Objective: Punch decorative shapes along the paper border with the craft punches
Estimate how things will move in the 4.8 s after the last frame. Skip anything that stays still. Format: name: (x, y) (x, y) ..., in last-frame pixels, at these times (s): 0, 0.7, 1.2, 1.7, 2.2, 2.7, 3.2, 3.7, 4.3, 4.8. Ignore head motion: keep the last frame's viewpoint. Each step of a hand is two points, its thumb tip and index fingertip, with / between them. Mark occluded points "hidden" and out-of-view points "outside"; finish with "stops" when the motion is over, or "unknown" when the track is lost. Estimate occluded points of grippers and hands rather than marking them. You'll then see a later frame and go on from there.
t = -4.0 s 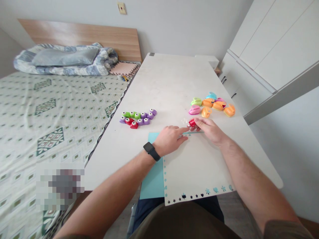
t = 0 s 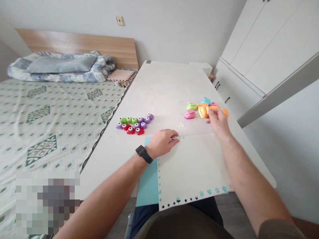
large orange craft punch: (203, 112) (193, 120) (195, 120) (195, 125) (196, 126) (196, 126) (195, 126) (194, 125) (190, 131) (190, 132)
right hand: (210, 109)/(208, 111) (199, 119)/(198, 114) (199, 119)/(196, 114) (200, 118)/(194, 118) (198, 118)/(192, 119) (198, 118)/(193, 118) (197, 118)/(191, 118) (196, 118)/(191, 118) (190, 124)/(187, 124) (190, 124)/(186, 125)

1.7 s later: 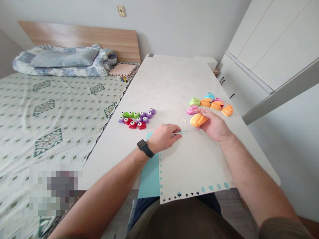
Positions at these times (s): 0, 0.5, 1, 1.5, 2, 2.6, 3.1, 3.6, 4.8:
large orange craft punch: (198, 120) (198, 121) (199, 121) (197, 121) (197, 120) (192, 126) (192, 128) (192, 126) (192, 132)
right hand: (203, 113)/(197, 113) (201, 113)/(195, 114) (201, 113)/(195, 113) (200, 113)/(194, 113) (199, 113)/(194, 113) (193, 119)/(189, 120) (193, 119)/(188, 120) (194, 118)/(189, 119) (190, 122)/(187, 127)

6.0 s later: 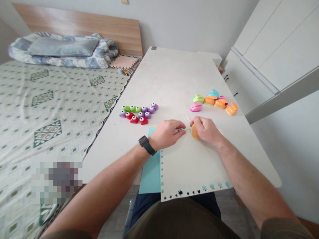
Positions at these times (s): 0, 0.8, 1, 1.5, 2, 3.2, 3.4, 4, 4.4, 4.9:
large orange craft punch: (195, 131) (194, 131) (196, 130) (204, 120) (202, 117) (204, 117) (203, 118) stops
left hand: (185, 132)/(186, 130) (184, 132)/(185, 130) (184, 132)/(185, 131) (183, 133)/(185, 131) (183, 133)/(184, 132) (191, 146)/(192, 149) (189, 148)/(193, 144) (190, 155)/(196, 146) (190, 155)/(196, 142) (191, 153)/(195, 137)
right hand: (194, 118)/(191, 126) (193, 119)/(190, 126) (196, 118)/(192, 124) (211, 108)/(203, 114) (206, 108)/(205, 111) (208, 107)/(207, 110) (206, 108)/(205, 111) stops

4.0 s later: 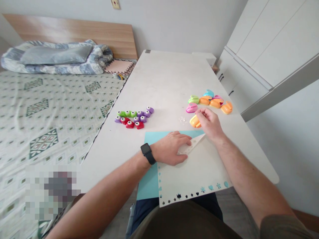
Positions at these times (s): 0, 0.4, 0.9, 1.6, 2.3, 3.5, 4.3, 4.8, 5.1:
large orange craft punch: (195, 121) (196, 121) (196, 120) (199, 118) (119, 137) (119, 134) (123, 132) stops
white paper sheet with punched border: (192, 167) (192, 167) (192, 167) (193, 164) (188, 173) (189, 178) (190, 170) (195, 167) (194, 167)
left hand: (186, 157)/(192, 148) (186, 158)/(192, 144) (187, 155)/(191, 138) (182, 143)/(183, 140) (179, 139)/(177, 138) stops
right hand: (197, 112)/(197, 115) (198, 111)/(198, 114) (198, 110)/(198, 113) (200, 111)/(199, 111) (101, 138)/(115, 133) (114, 134)/(118, 126) (150, 104)/(153, 100) (227, 106)/(232, 106) (230, 105)/(233, 106)

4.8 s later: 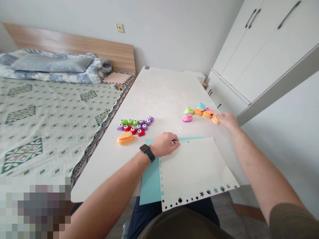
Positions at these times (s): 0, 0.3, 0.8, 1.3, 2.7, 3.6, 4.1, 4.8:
large orange craft punch: (216, 119) (219, 117) (196, 121) (194, 127) (192, 137) (192, 138) (192, 138) (195, 134)
right hand: (217, 117)/(221, 117) (219, 116)/(222, 117) (198, 123)/(197, 113) (194, 121)/(191, 122) (191, 127)/(190, 134) (190, 126)/(189, 134) (190, 126)/(190, 135) (194, 124)/(195, 131)

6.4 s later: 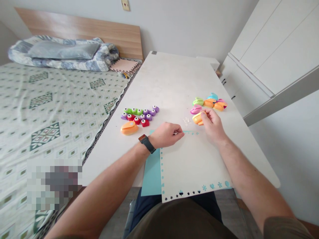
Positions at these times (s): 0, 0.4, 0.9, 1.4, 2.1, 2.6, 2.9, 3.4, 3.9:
large orange craft punch: (198, 119) (208, 118) (208, 124) (209, 124) (212, 122) (219, 121) (223, 121) (212, 124) (202, 121)
left hand: (183, 134)/(181, 137) (186, 138)/(184, 141) (189, 151)/(189, 155) (188, 152)/(188, 156) (188, 156)/(187, 161) (187, 154)/(187, 158) stops
right hand: (202, 113)/(201, 113) (212, 110)/(210, 112) (210, 113)/(207, 118) (210, 111)/(207, 117) (215, 109)/(211, 116) (218, 110)/(212, 116) (220, 111)/(215, 116) (212, 111)/(209, 118) (206, 104)/(204, 114)

